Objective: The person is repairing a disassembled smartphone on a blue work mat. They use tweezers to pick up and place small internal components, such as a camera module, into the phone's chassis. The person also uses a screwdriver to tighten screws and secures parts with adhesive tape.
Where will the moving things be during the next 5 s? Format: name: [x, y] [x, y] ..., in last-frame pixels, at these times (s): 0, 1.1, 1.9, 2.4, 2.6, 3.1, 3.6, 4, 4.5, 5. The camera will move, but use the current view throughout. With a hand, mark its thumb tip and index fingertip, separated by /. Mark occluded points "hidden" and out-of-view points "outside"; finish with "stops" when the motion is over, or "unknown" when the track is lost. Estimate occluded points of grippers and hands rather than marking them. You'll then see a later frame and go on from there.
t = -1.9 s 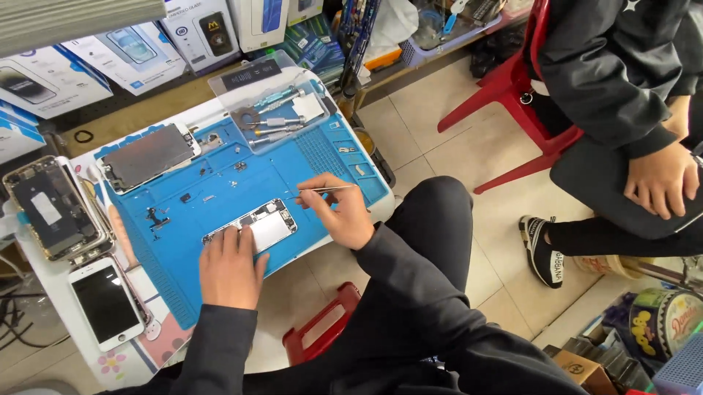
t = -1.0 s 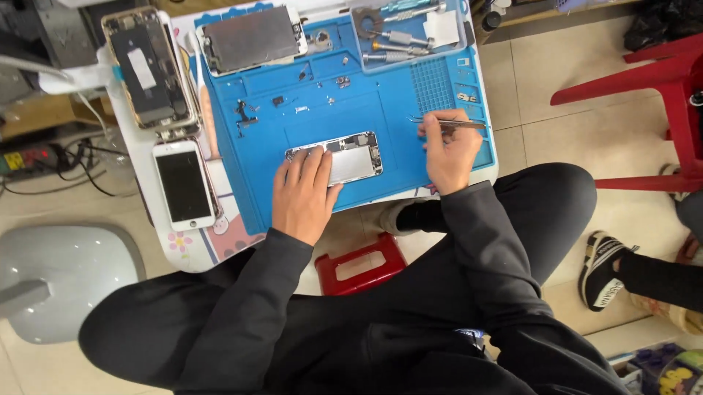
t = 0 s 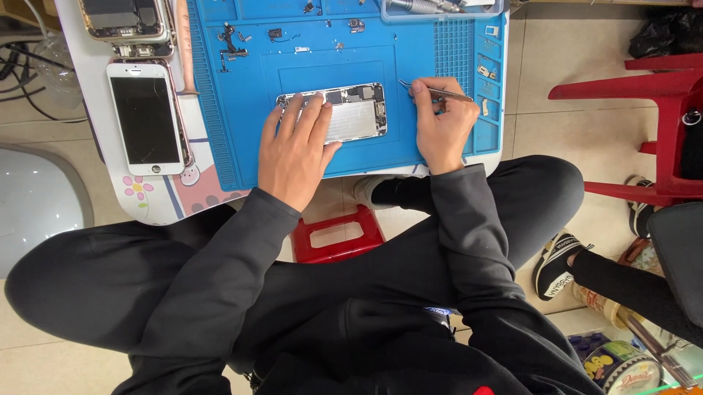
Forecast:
metal tweezers: [437, 93] [433, 107] [387, 127] [428, 118] [490, 95] outside [519, 142] [422, 159] [404, 101] [431, 98]
left hand: [338, 140]/[327, 108] [334, 141]/[327, 106] [337, 143]/[336, 143] [342, 136]/[341, 135] [348, 129]/[354, 128] [361, 131]/[358, 138] [349, 148]/[345, 150] [332, 140]/[334, 136] [326, 110]/[328, 103] [342, 114]/[337, 107]
right hand: [420, 80]/[415, 85] [406, 97]/[405, 102] [363, 129]/[360, 135] [405, 110]/[401, 104] [480, 89]/[469, 77] outside [504, 153]/[480, 154] [409, 164]/[396, 140] [403, 96]/[378, 119] [413, 101]/[409, 82]

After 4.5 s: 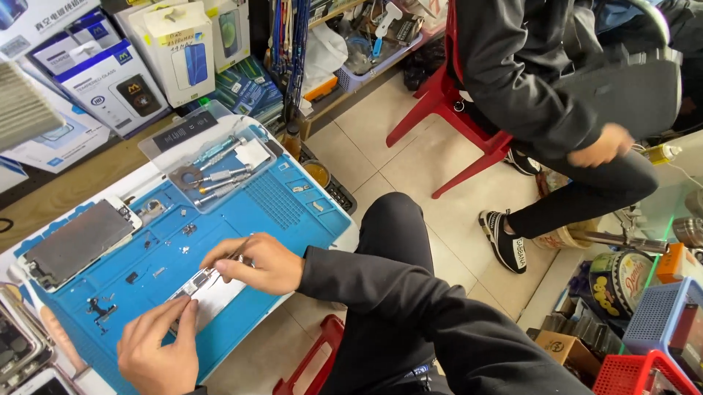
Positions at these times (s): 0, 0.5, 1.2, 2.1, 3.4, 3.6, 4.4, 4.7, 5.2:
metal tweezers: [228, 263] [246, 248] [257, 263] [234, 284] [235, 272] [235, 272] [229, 282] [229, 281] [220, 260]
left hand: [190, 302]/[188, 297] [206, 295]/[198, 294] [206, 297]/[202, 297] [185, 300]/[185, 295] [194, 297]/[196, 291] [197, 296]/[197, 290] [194, 295]/[196, 289] [194, 296]/[198, 289] [186, 302]/[172, 299]
right hand: [219, 265]/[223, 284] [234, 259]/[222, 252] [230, 271]/[223, 276] [211, 293]/[207, 294] [213, 290]/[211, 288] [213, 286]/[210, 286] [206, 292]/[200, 296] [207, 293]/[201, 296] [201, 274]/[201, 272]

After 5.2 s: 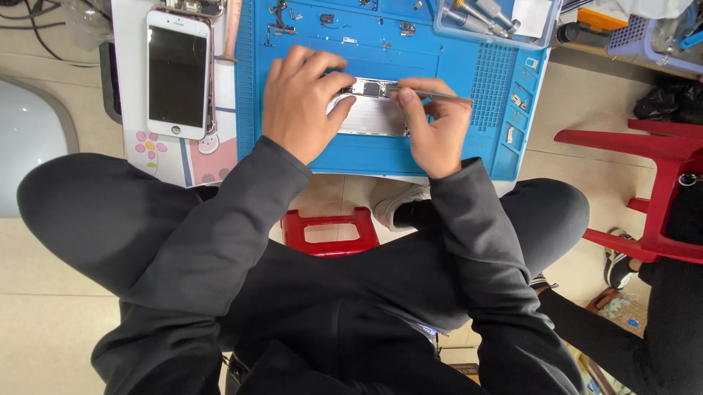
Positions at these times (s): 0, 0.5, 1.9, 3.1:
metal tweezers: [431, 94] [407, 90] [407, 91] [395, 112]
left hand: [354, 96]/[349, 81] [350, 87]/[348, 91] [345, 83]/[352, 76] [342, 90]/[358, 81]
right hand: [406, 90]/[399, 86] [388, 87]/[379, 97] [388, 88]/[382, 90] [385, 102]/[377, 99]

